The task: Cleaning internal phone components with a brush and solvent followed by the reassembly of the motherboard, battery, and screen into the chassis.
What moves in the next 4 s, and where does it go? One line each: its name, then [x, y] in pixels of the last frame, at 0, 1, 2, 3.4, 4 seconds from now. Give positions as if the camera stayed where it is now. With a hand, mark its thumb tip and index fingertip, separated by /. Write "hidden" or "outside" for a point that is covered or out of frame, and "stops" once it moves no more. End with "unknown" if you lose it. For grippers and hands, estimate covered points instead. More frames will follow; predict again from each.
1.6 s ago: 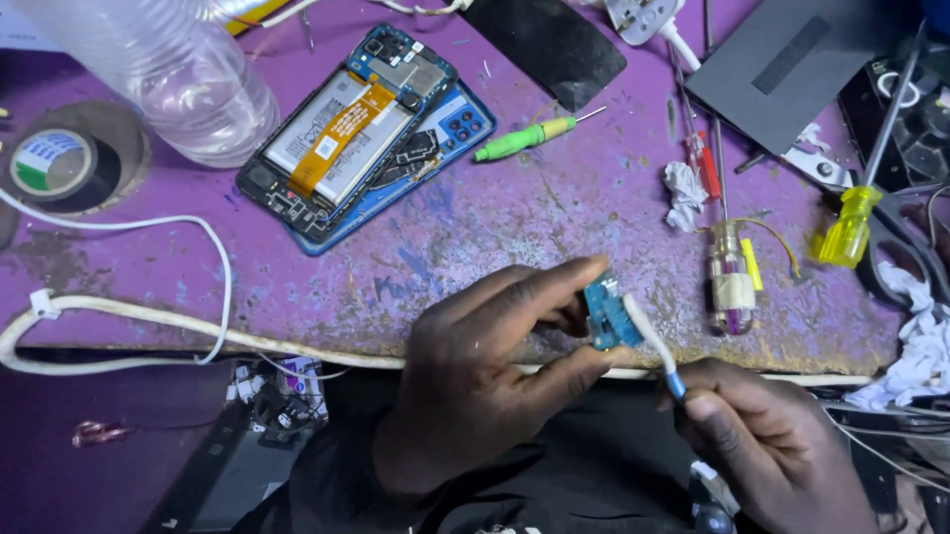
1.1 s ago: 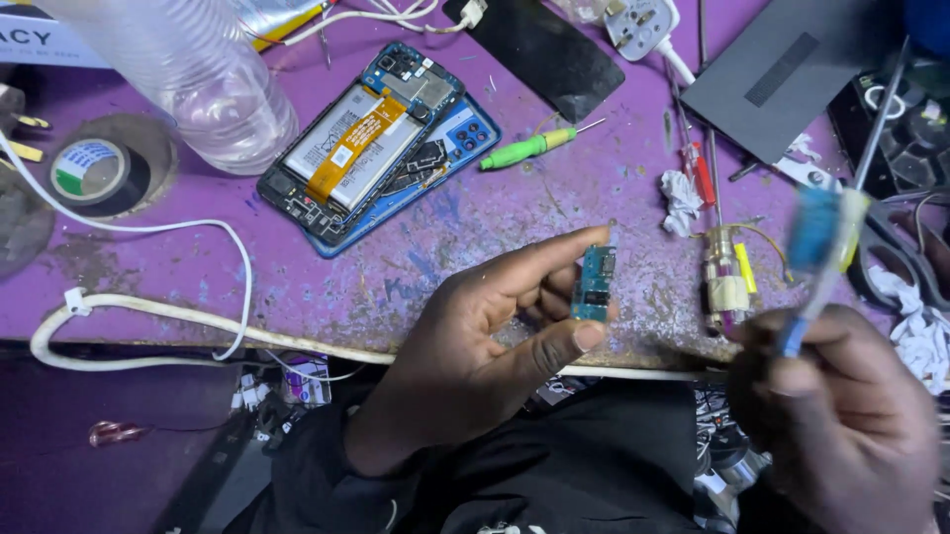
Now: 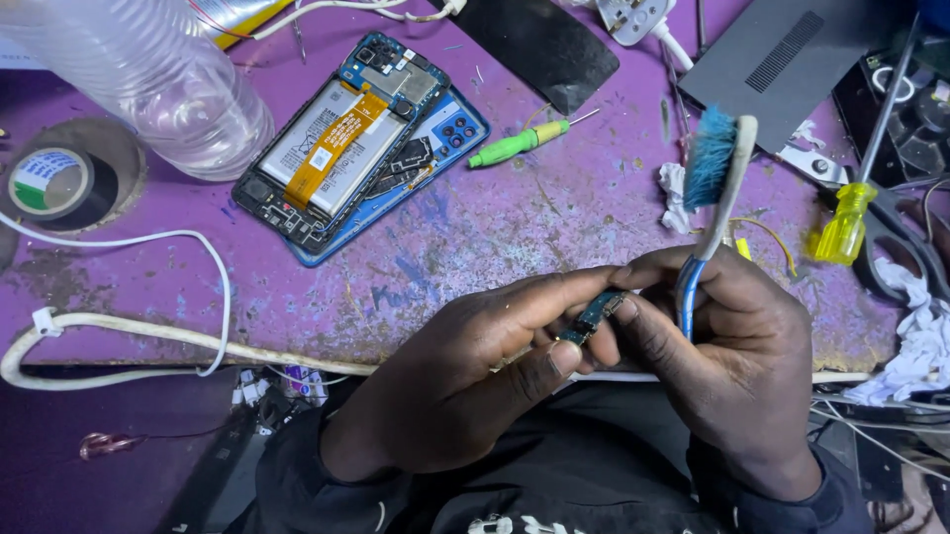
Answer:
blue and white toothbrush: [698, 264] [699, 265] [682, 264] [659, 187] [580, 29]
small blue circuit board: [592, 314] [591, 311] [593, 317] [526, 284] [538, 319]
left hand: [573, 351]/[634, 270] [566, 337]/[626, 258] [568, 348]/[629, 261] [509, 326]/[568, 255] [532, 363]/[574, 274]
right hand: [620, 304]/[629, 277] [621, 303]/[635, 283] [618, 309]/[651, 278] [734, 243]/[720, 197] [615, 73]/[592, 48]

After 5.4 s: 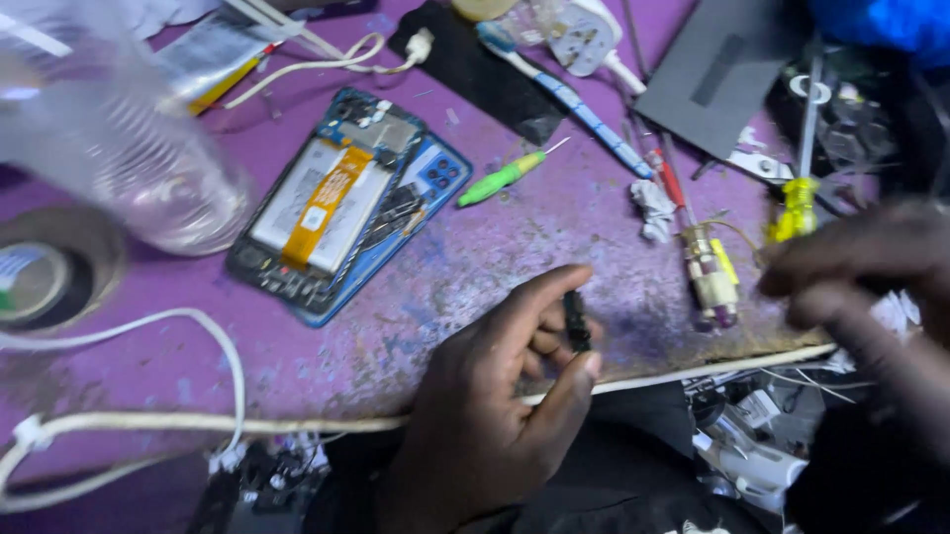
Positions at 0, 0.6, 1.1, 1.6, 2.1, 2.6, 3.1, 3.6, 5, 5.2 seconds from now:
small blue circuit board: [576, 322] [581, 321] [586, 322] [587, 321] [586, 321] [586, 322] [585, 320] [585, 319] [594, 326] [606, 328]
left hand: [589, 367]/[585, 272] [605, 353]/[587, 265] [591, 360]/[588, 264] [592, 358]/[590, 269] [583, 352]/[584, 272] [580, 350]/[585, 271] [576, 348]/[582, 271] [576, 345]/[583, 271] [636, 353]/[578, 295] [640, 348]/[592, 315]
right hand: [790, 287]/[770, 264] [608, 329]/[600, 280] [608, 330]/[606, 277] [607, 337]/[599, 280] [604, 337]/[591, 279] [602, 341]/[591, 281] [602, 335]/[588, 281] [600, 337]/[586, 281] [640, 335]/[602, 329] [648, 326]/[615, 320]

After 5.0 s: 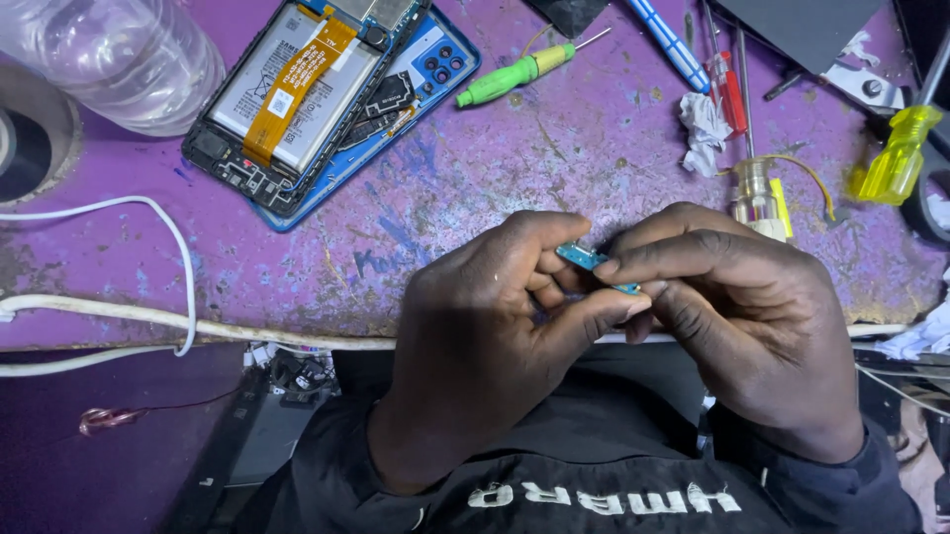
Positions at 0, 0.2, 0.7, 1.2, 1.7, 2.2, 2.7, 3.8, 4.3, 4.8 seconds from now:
small blue circuit board: [598, 268] [612, 273] [629, 256] [626, 261] [625, 254] [620, 248] [624, 249] [611, 252] stops
left hand: [642, 307]/[584, 230] [648, 301]/[596, 255] [594, 266]/[593, 281] [594, 258]/[570, 297] [582, 261]/[589, 236] [585, 273]/[586, 244] [583, 271]/[586, 252] [586, 281]/[587, 246] stops
right hand: [652, 286]/[609, 274] [665, 276]/[626, 266] [663, 256]/[634, 216] [659, 262]/[635, 226] [669, 250]/[643, 218] [676, 244]/[643, 222] [666, 247]/[640, 231] [649, 250]/[627, 225] [644, 253]/[627, 218] [647, 257]/[638, 212]

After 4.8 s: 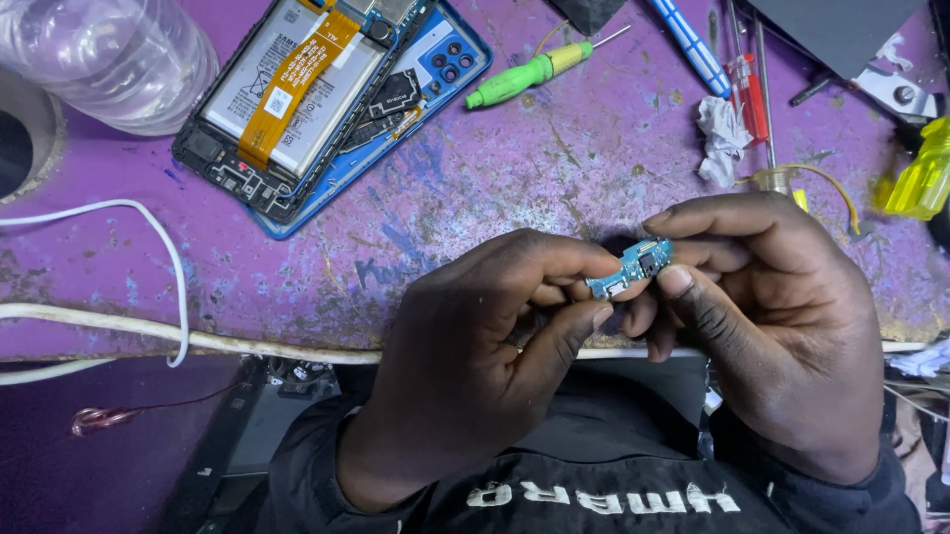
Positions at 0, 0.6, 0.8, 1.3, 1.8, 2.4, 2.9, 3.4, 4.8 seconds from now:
small blue circuit board: [629, 268] [630, 266] [630, 267] [630, 265] [624, 261] [620, 262] [619, 270] [454, 185] [353, 115]
smartphone with exposed battery: [303, 83] [303, 83] [303, 83] [303, 83] [303, 83] [390, 15] [404, 7] outside [588, 75]
left hand: [605, 307]/[611, 264] [604, 300]/[609, 261] [604, 298]/[610, 263] [590, 292]/[603, 252] [442, 293]/[443, 210] [320, 80]/[341, 55] [352, 53]/outside outside [590, 188]/[535, 44]
right hand: [668, 275]/[658, 226] [666, 274]/[655, 223] [664, 276]/[659, 221] [654, 284]/[654, 229] [651, 292]/[653, 242] [647, 288]/[649, 239] [651, 297]/[652, 249] [476, 213]/[484, 162] [660, 249]/[648, 145]

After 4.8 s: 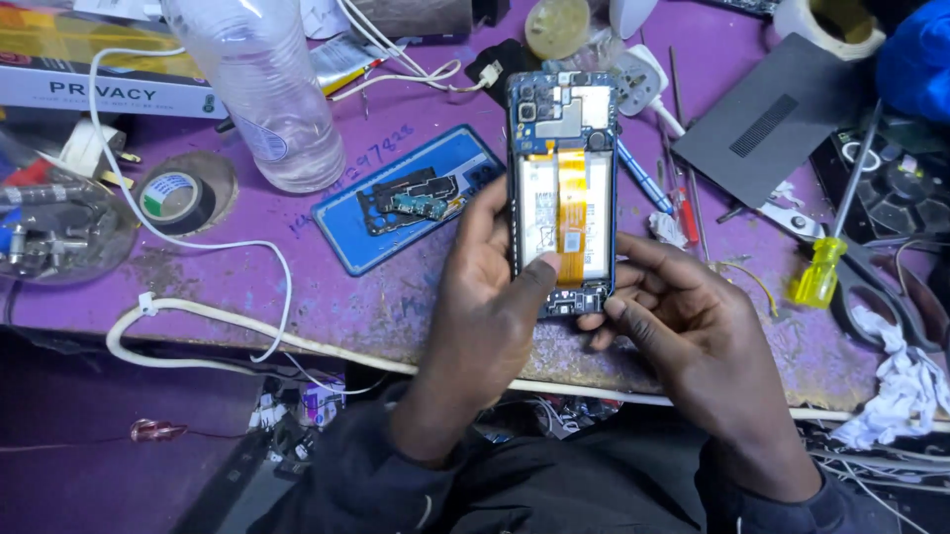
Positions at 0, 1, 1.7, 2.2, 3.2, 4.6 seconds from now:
smartphone with exposed battery: [563, 194] [557, 199] [538, 190] [537, 187] [546, 201] [580, 223]
left hand: [558, 256]/[531, 175] [538, 267]/[524, 196] [530, 258]/[509, 189] [530, 258]/[506, 189] [529, 262]/[509, 191] [531, 243]/[558, 323]
right hand: [612, 307]/[605, 240] [568, 231]/[573, 163] [626, 377]/[621, 362] [601, 387]/[596, 384] [662, 369]/[668, 334] [708, 247]/[701, 222]

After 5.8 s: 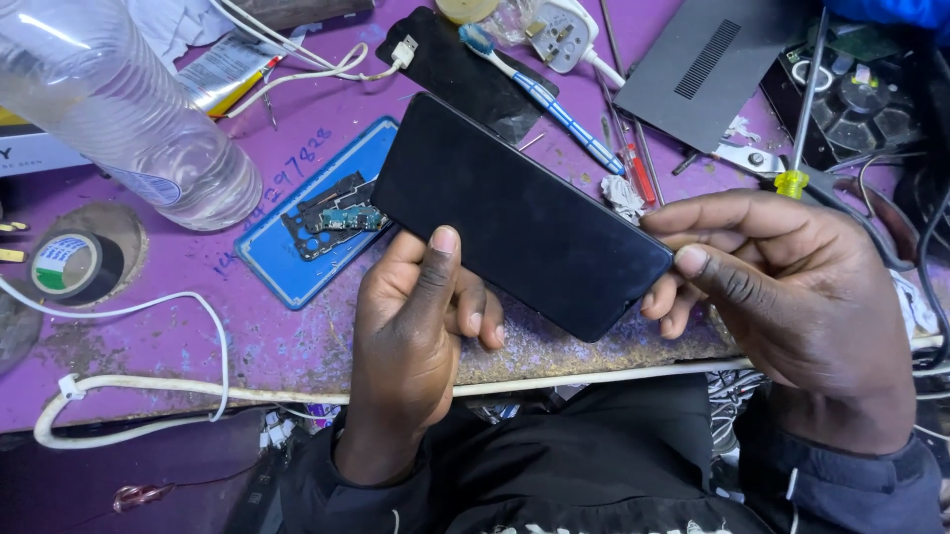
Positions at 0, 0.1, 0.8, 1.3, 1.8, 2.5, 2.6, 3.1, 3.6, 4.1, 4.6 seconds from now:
smartphone with exposed battery: [521, 215] [519, 214] [508, 211] [507, 215] [513, 220] [512, 218] [511, 216] [507, 213] [504, 206] [505, 210] [486, 215]
left hand: [445, 233]/[452, 281] [444, 234]/[451, 282] [443, 229]/[454, 268] [441, 229]/[459, 263] [440, 228]/[465, 265] [439, 228]/[474, 216] [438, 228]/[474, 220] [439, 229]/[467, 239] [448, 236]/[458, 266] [453, 240]/[466, 188] [554, 265]/[479, 194]
right hand: [681, 257]/[646, 217] [681, 259]/[646, 220] [654, 285]/[632, 256] [655, 262]/[629, 237] [660, 258]/[631, 232] [662, 271]/[628, 241] [663, 272]/[629, 241] [658, 274]/[627, 244] [656, 288]/[634, 265] [644, 304]/[640, 285] [609, 309]/[598, 261]

